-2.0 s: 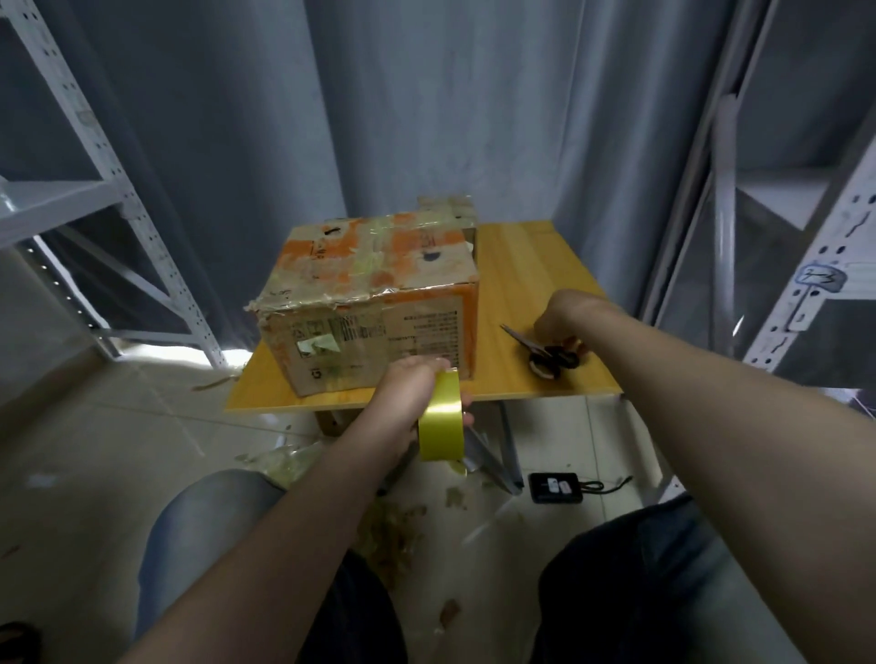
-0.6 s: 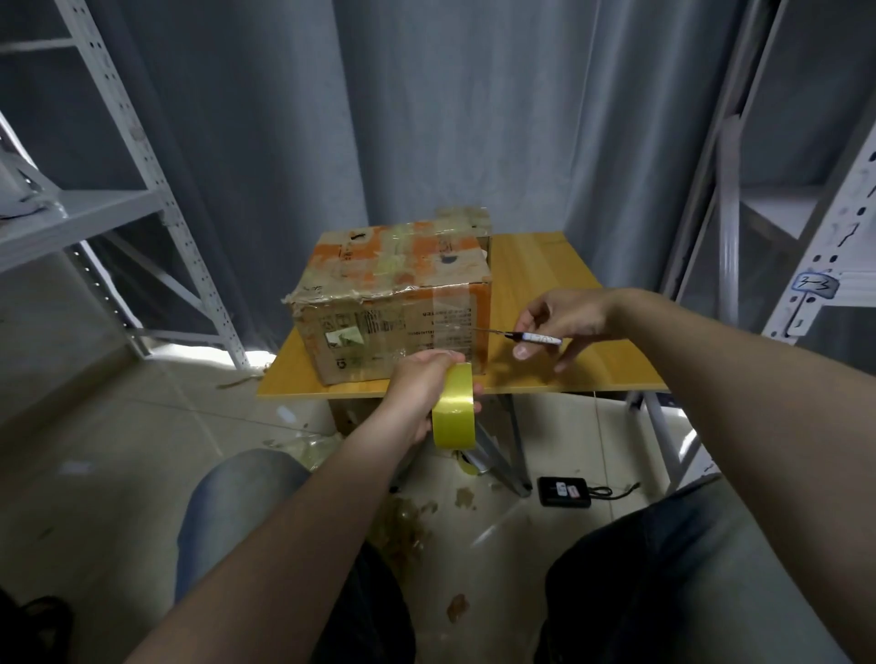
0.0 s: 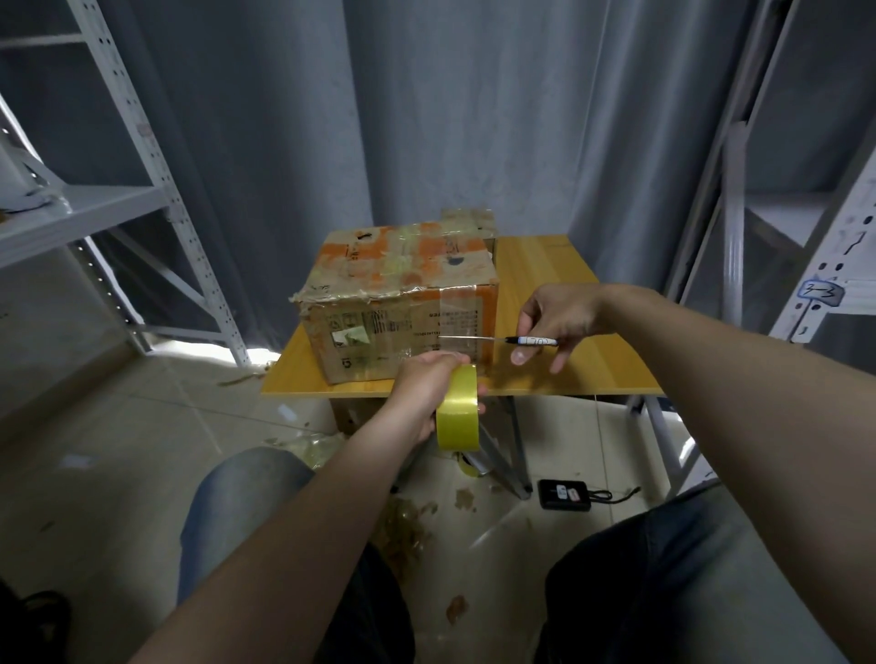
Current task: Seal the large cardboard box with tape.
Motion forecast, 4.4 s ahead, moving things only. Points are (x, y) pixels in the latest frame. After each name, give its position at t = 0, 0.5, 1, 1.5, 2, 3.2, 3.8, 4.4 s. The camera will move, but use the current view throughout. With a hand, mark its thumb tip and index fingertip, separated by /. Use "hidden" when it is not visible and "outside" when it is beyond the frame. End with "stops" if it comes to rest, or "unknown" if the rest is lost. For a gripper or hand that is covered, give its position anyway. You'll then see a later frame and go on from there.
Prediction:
yellowish roll of packing tape: (457, 408) (457, 417) (468, 464) (477, 446) (470, 431) (456, 434) (445, 382) (460, 350)
black-handled scissors: (506, 340) (510, 347) (562, 376) (576, 364) stops
left hand: (463, 360)/(467, 363) (465, 369)/(469, 375) (484, 411)/(488, 432) (493, 393)/(494, 412) (488, 379)/(491, 397) (465, 364)/(474, 401) (451, 339)/(460, 330) (461, 302)/(463, 297)
right hand: (516, 365)/(523, 353) (518, 371)/(525, 357) (568, 403)/(582, 385) (543, 307)/(567, 315) (411, 250)/(440, 275) (448, 324)/(461, 272) (457, 267)/(468, 256) (440, 281)/(440, 292)

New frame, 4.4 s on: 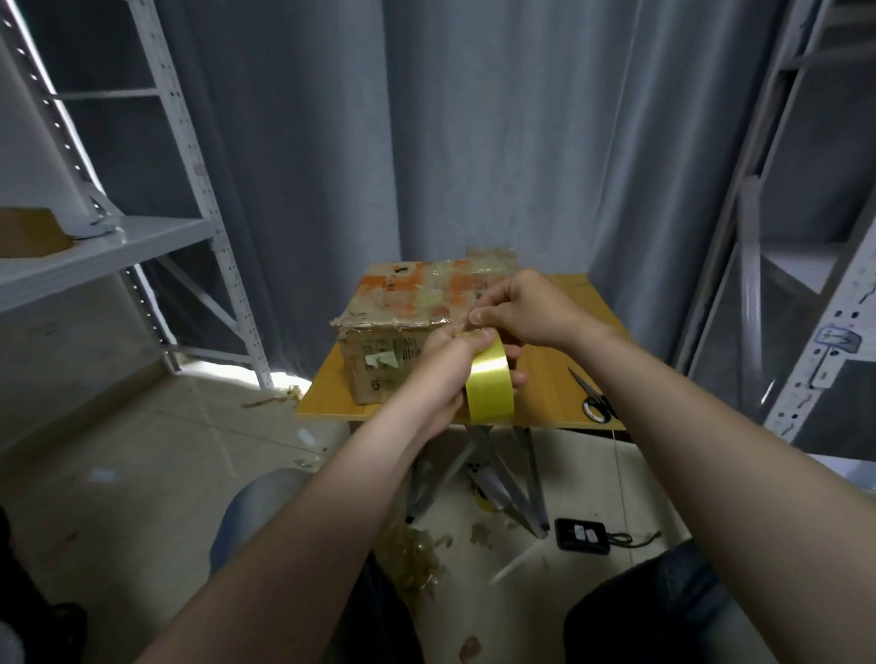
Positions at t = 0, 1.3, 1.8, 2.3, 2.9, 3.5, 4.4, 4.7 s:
yellowish roll of packing tape: (489, 379) (501, 435) (480, 425) (485, 407) (488, 415) (486, 413) (490, 446) (483, 444)
left hand: (492, 335)/(493, 331) (510, 373)/(508, 384) (495, 371)/(498, 378) (505, 339)/(501, 367) (505, 349)/(499, 373) (504, 351)/(501, 374) (517, 383)/(499, 415) (510, 395)/(500, 398)
right hand: (471, 315)/(471, 325) (499, 226)/(493, 241) (500, 218)/(497, 235) (484, 226)/(488, 236) (480, 271)/(507, 249) (441, 290)/(472, 278) stops

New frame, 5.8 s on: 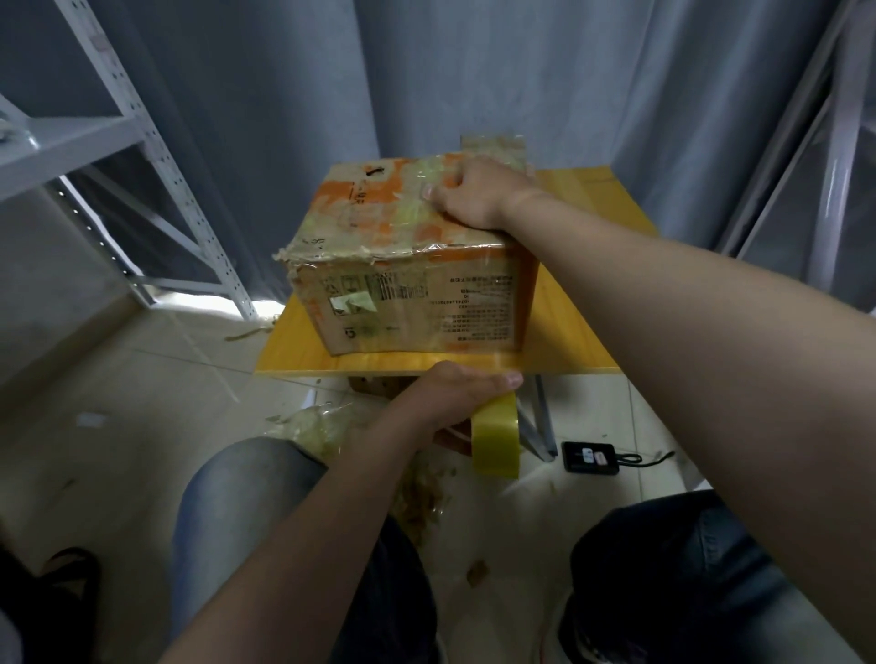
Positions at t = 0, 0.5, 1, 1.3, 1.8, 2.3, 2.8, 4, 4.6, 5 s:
large cardboard box with orange print: (413, 253) (413, 253) (417, 257) (408, 255) (406, 181) (432, 209) stops
yellowish roll of packing tape: (495, 431) (486, 420) (489, 419) (491, 398) (511, 288) (519, 104) (518, 75) (513, 267) (498, 307) (502, 306)
left hand: (518, 369)/(507, 383) (485, 363)/(441, 355) (349, 299)/(310, 311) (333, 277)/(296, 296) (318, 203)/(288, 199) (325, 119)/(311, 149) (464, 126)/(475, 104) (455, 121)/(458, 94) (393, 116)/(376, 37) (370, 276)/(349, 281)
right hand: (425, 186)/(456, 178) (577, 196)/(556, 199) (547, 263)/(518, 285) (552, 243)/(530, 261) (580, 122)/(528, 169) (581, 29)/(556, 49) (540, 58)/(502, 97) (521, 228)/(496, 262) (533, 261)/(502, 292) (565, 241)/(525, 282)

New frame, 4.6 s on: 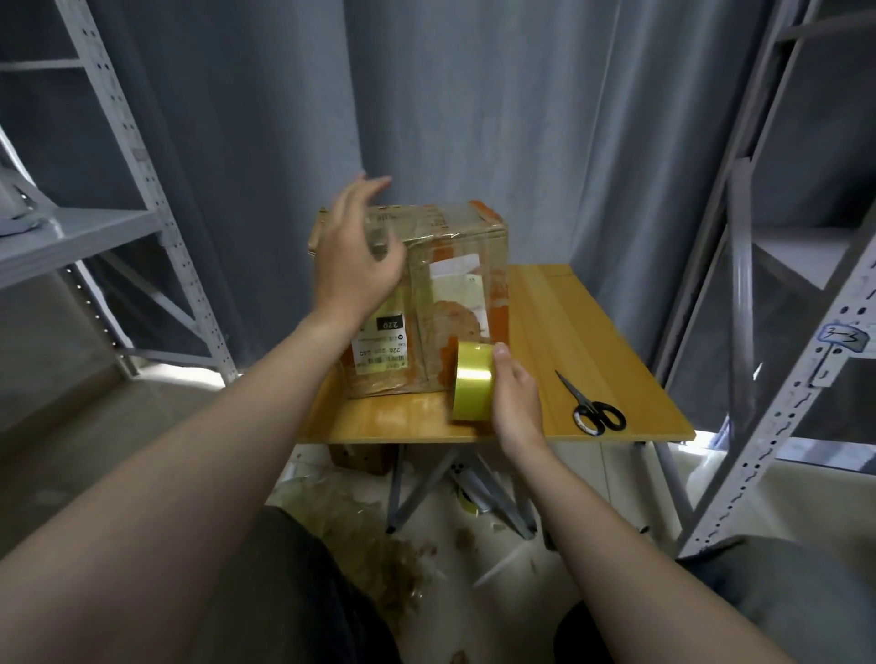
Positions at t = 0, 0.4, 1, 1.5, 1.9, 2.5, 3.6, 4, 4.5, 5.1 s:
large cardboard box with orange print: (415, 301) (415, 300) (403, 296) (416, 340) (418, 340) (418, 340) (418, 340) (418, 331) (418, 277) (423, 308)
yellowish roll of packing tape: (474, 382) (477, 381) (457, 295) (460, 269) (467, 274) (475, 287) (483, 415) (483, 415) (487, 270) (488, 184)
left hand: (392, 237)/(382, 186) (364, 353)/(344, 358) (326, 316)/(321, 317) (371, 299)/(322, 264) (461, 336)/(451, 305) (449, 335)/(453, 313) (417, 324)/(387, 272) (371, 347)/(330, 361) (363, 269)/(321, 267) (453, 259)/(427, 223)
right hand: (501, 344)/(477, 369) (527, 328)/(496, 361) (495, 308)/(474, 321) (464, 291)/(470, 299) (467, 296)/(470, 302) (471, 281)/(466, 291) (522, 371)/(518, 390) (521, 348)/(486, 369) (528, 279)/(502, 264) (494, 197)/(490, 233)

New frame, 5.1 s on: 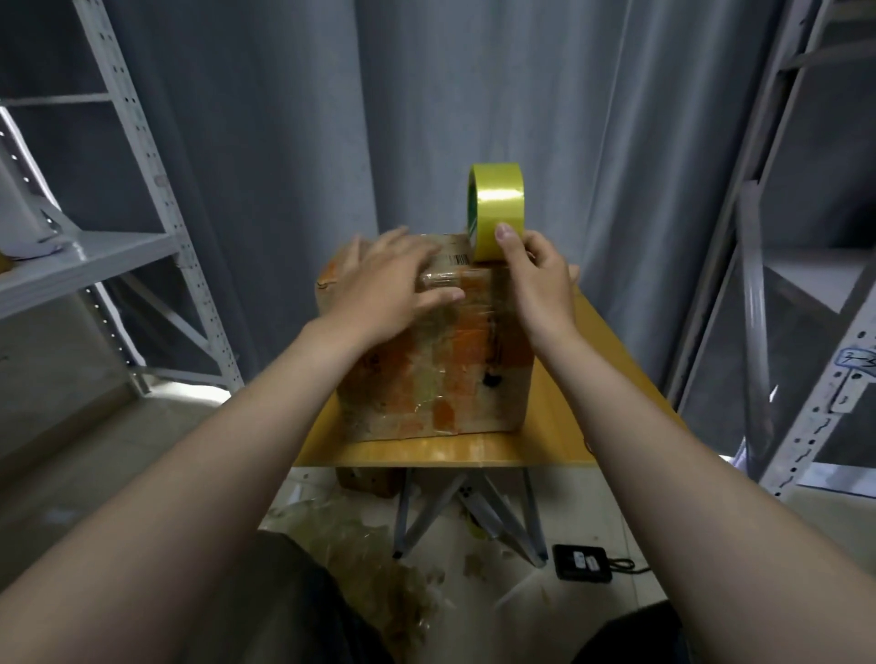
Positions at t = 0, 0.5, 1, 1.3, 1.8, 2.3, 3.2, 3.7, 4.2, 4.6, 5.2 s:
large cardboard box with orange print: (431, 340) (431, 340) (431, 340) (431, 340) (435, 329) (434, 329) (433, 324) (419, 320) (416, 352) stops
yellowish roll of packing tape: (497, 212) (489, 207) (507, 231) (511, 278) (507, 372) (495, 403) (493, 424) (484, 400) (477, 301) (474, 293) (488, 320)
left hand: (463, 284)/(437, 249) (472, 267)/(459, 247) (467, 254)/(455, 248) (464, 253)/(454, 248) (465, 255)/(454, 246) (464, 254)/(452, 248) (376, 345)/(327, 345) (345, 338)/(332, 349) (376, 322)/(375, 316) (425, 327)/(432, 329) (451, 346)/(458, 326)
right hand: (503, 224)/(499, 259) (476, 200)/(481, 217) (507, 202)/(495, 239) (515, 240)/(494, 271) (510, 334)/(494, 358) (497, 371)/(480, 395) (540, 362)/(522, 383) (534, 359)/(511, 385) (464, 334)/(468, 320) (470, 321)/(470, 320) (503, 293)/(501, 332)

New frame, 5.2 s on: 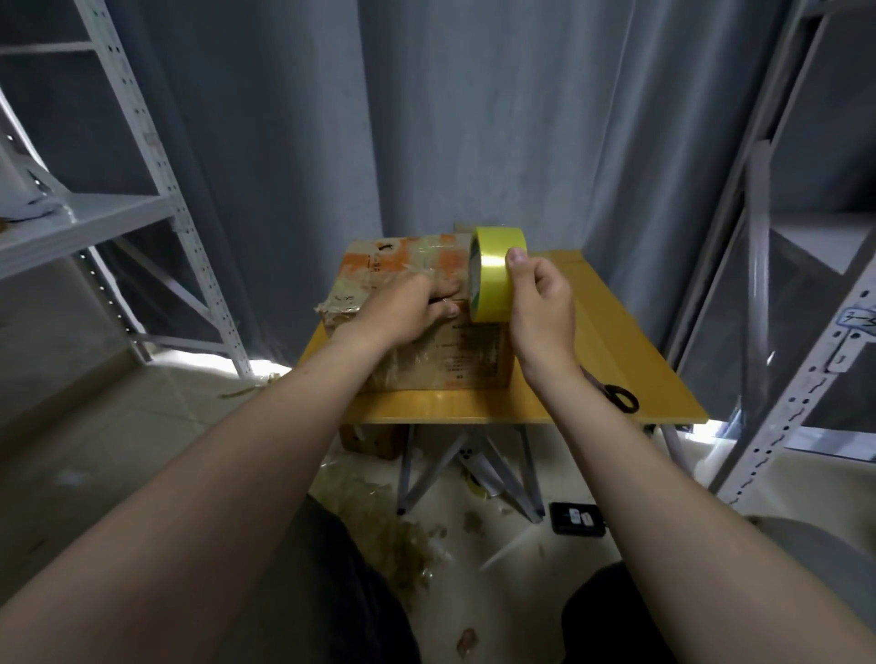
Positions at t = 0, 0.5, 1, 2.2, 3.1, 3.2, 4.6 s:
yellowish roll of packing tape: (497, 275) (497, 338) (492, 375) (488, 419) (487, 424) (487, 423) (479, 425)
black-handled scissors: (610, 393) (610, 393) (610, 393) (610, 393) (539, 361) stops
left hand: (458, 305)/(463, 286) (459, 299)/(460, 280) (458, 300)/(457, 280) (493, 369)/(482, 380) (488, 369)/(490, 374) (490, 367)/(491, 373) (487, 369)/(483, 380)
right hand: (512, 248)/(510, 288) (499, 312)/(481, 335) (494, 344)/(476, 364) (533, 359)/(527, 368) (530, 381)/(531, 384) (533, 401)/(534, 397) (539, 389)/(555, 372)

